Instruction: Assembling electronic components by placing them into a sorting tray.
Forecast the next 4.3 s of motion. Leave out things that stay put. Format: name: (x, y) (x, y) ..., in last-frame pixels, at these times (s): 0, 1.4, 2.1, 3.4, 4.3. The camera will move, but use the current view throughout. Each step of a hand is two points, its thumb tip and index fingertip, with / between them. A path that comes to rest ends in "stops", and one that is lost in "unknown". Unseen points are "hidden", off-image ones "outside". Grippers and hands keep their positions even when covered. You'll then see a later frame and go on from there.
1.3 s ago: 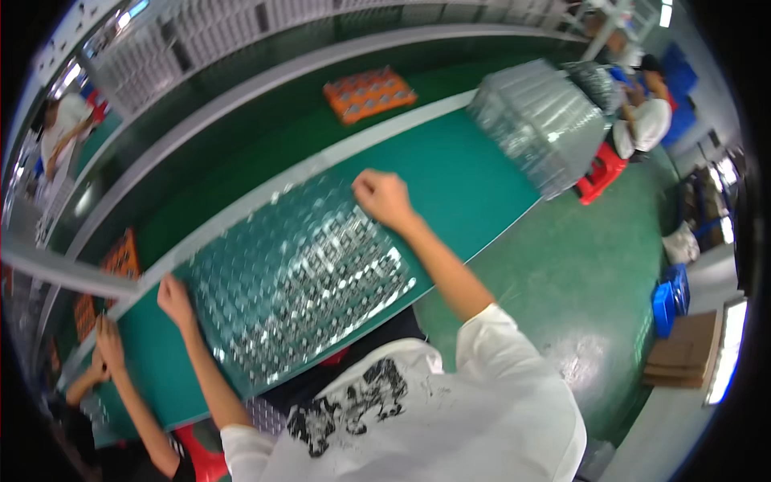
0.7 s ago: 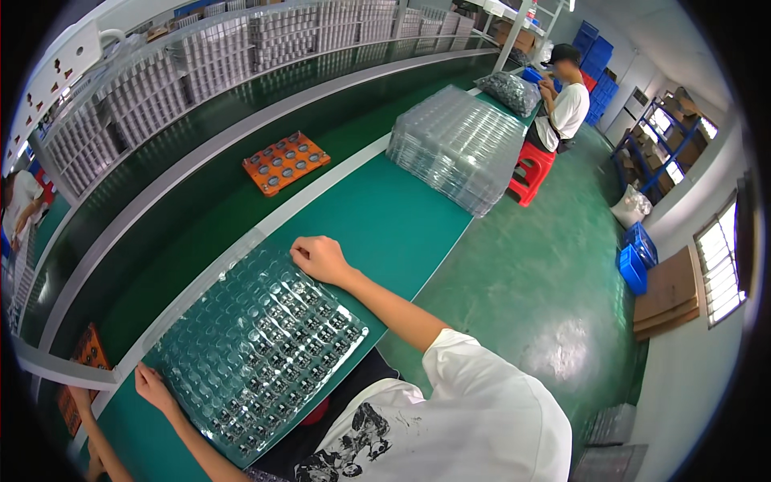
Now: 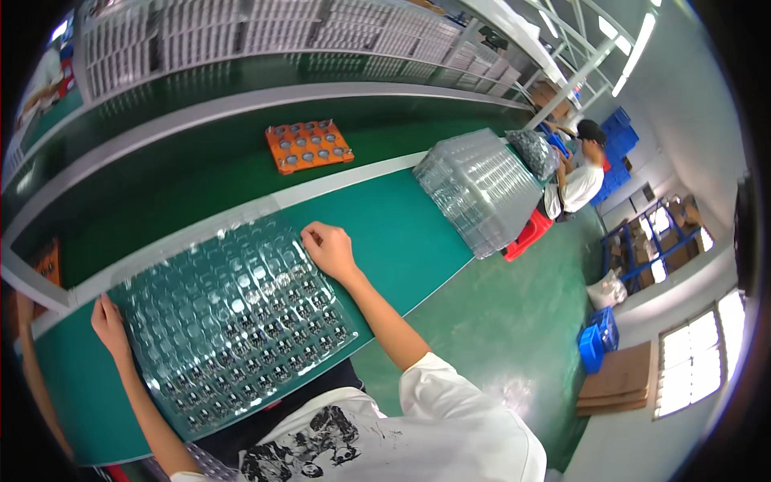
small black electronic component: hidden hidden hidden (462, 125) (453, 110)
left hand: (102, 294)/(113, 309) (211, 313)/(217, 331) (219, 207)/(222, 225) (202, 117)/(206, 138) (204, 105)/(209, 127)
right hand: (304, 235)/(305, 235) (405, 305)/(406, 306) (437, 220)/(437, 223) (467, 125)/(465, 124) (457, 110)/(454, 108)

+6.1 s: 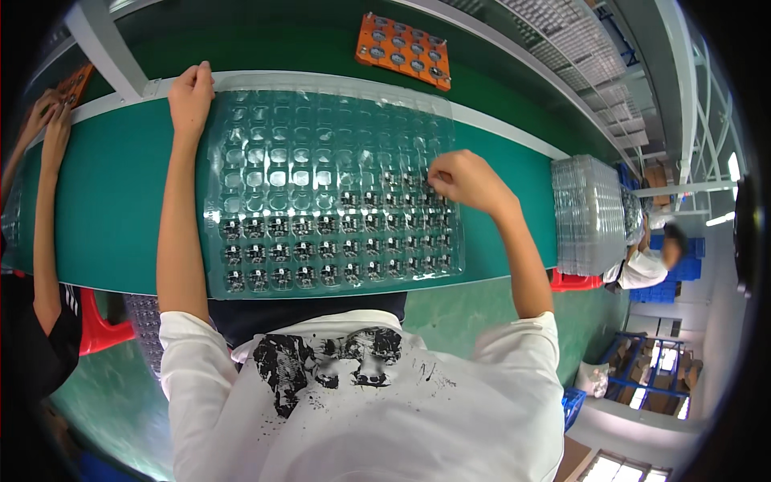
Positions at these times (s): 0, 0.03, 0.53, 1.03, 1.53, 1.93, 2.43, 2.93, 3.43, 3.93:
small black electronic component: (431, 182) (434, 184) (485, 106) (464, 83) (454, 86) (446, 81) hidden hidden hidden hidden
small black electronic component: hidden hidden hidden hidden hidden (454, 218) (422, 64) (410, 62) (398, 58) hidden
small black electronic component: hidden hidden hidden hidden hidden hidden hidden hidden (439, 212) (371, 44)
left hand: (206, 60)/(209, 82) (211, 60)/(214, 81) (256, 51)/(255, 73) (268, 45)/(267, 67) (265, 46)/(265, 65) (268, 44)/(266, 65) (272, 45)/(268, 66) stops
right hand: (435, 184)/(437, 180) (438, 187)/(439, 183) (488, 113)/(487, 111) (469, 87)/(467, 83) (462, 95)/(464, 88) (465, 211)/(462, 207) (425, 64)/(425, 60) (419, 64)/(422, 59) (447, 208)/(449, 202) (371, 43)/(374, 42)

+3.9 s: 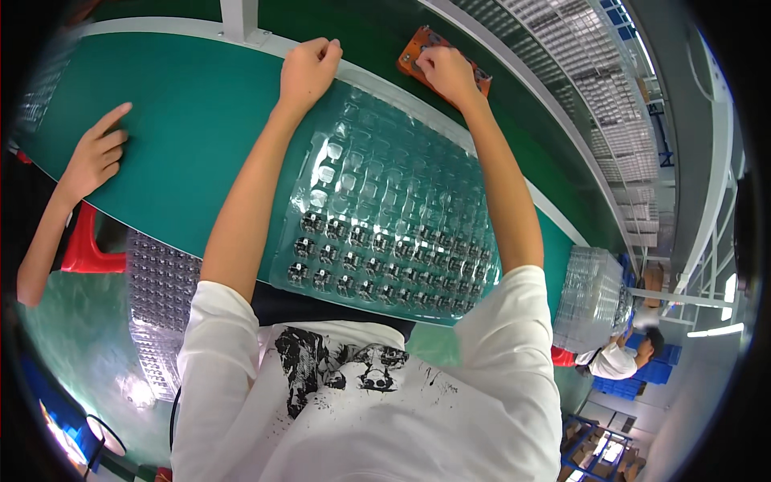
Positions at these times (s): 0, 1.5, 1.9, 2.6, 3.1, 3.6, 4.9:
small black electronic component: hidden hidden hidden (453, 252) (467, 107) (408, 32) hidden
left hand: (338, 43)/(329, 59) (326, 38)/(316, 58) (317, 40)/(308, 62) (335, 42)/(324, 57) (336, 42)/(325, 60) (343, 48)/(335, 65) (355, 15)/(359, 12)
right hand: (420, 63)/(422, 62) (451, 74)/(448, 69) (443, 71)/(446, 64) (452, 261)/(457, 248) (477, 113)/(476, 111) (416, 37)/(413, 37) (528, 158)/(526, 160)

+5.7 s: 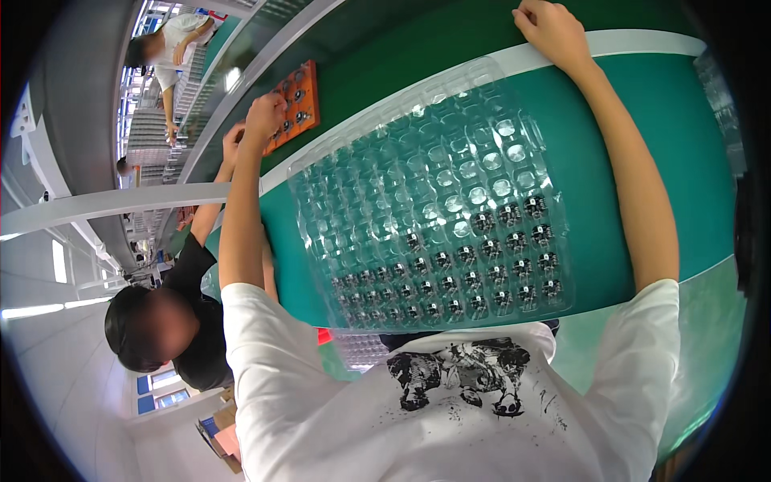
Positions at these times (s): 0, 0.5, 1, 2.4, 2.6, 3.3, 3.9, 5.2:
left hand: (283, 103)/(283, 102) (270, 168)/(276, 169) (285, 219)/(288, 242) (269, 238)/(280, 245) (263, 232)/(261, 222) (269, 231)/(278, 226) (261, 237)/(255, 228) (267, 240)/(264, 226)
right hand: (518, 12)/(526, 18) (516, 11)/(522, 13) (545, 6)/(559, 17) (537, 3)/(555, 18) (540, 3)/(556, 17) (539, 3)/(558, 16) (539, 6)/(558, 20) (539, 9)/(557, 20)

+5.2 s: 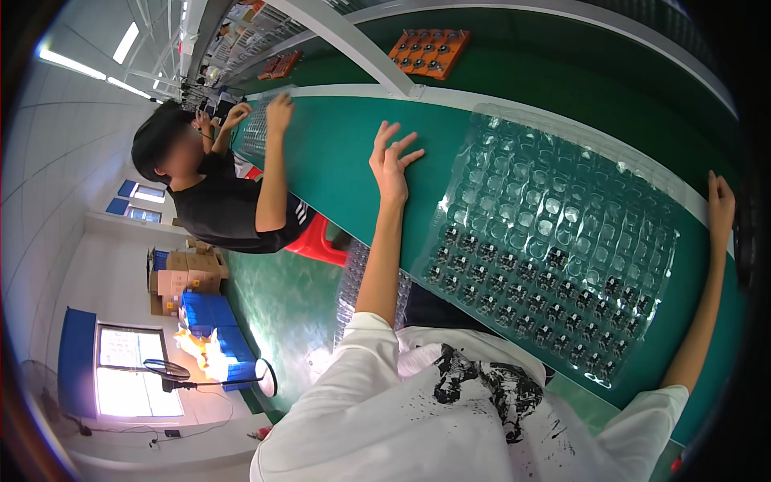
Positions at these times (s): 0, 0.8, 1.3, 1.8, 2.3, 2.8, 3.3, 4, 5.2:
clear plastic compartment tray: (552, 241) (552, 241) (552, 241) (552, 241) (552, 241) (552, 241) (552, 241) (570, 230) (566, 227)
left hand: (393, 141)/(397, 127) (377, 147)/(379, 150) (374, 136)/(380, 149) (381, 131)/(386, 151) (437, 91)/(442, 95) (453, 76)/(460, 72) (472, 83)/(477, 81) (518, 101)/(519, 95) (515, 102)/(516, 93)
right hand: (712, 173)/(714, 191) (694, 166)/(693, 170) (717, 160)/(717, 184) (709, 166)/(709, 182) (715, 164)/(713, 180) (678, 154)/(674, 165) (677, 166)/(674, 159) (689, 175)/(689, 172) (696, 177)/(695, 174)

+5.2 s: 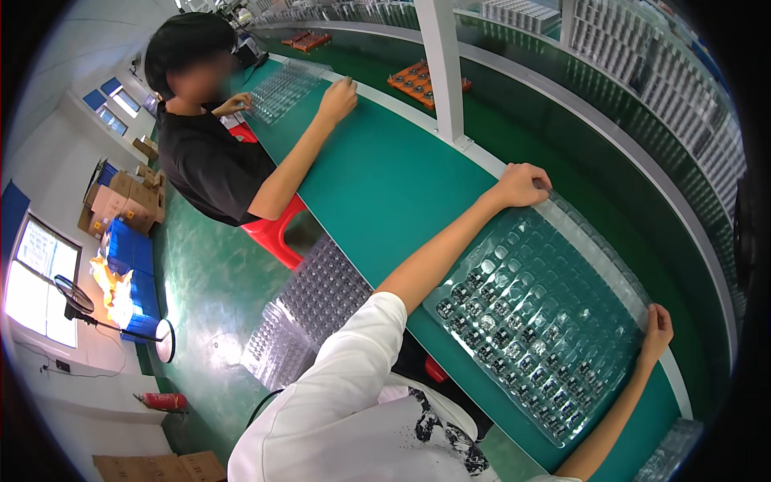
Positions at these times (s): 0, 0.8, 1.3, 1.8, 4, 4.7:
clear plastic compartment tray: (538, 313) (538, 311) (540, 309) (542, 319) (527, 300) (545, 329)
left hand: (543, 196)/(545, 187) (517, 183)/(520, 181) (522, 180)/(526, 176) (550, 199)/(549, 195) (556, 203)/(549, 205) (553, 196)/(553, 197)
right hand: (654, 307)/(653, 304) (638, 298)/(639, 298) (640, 294)/(640, 293) (658, 315)/(657, 314) unknown

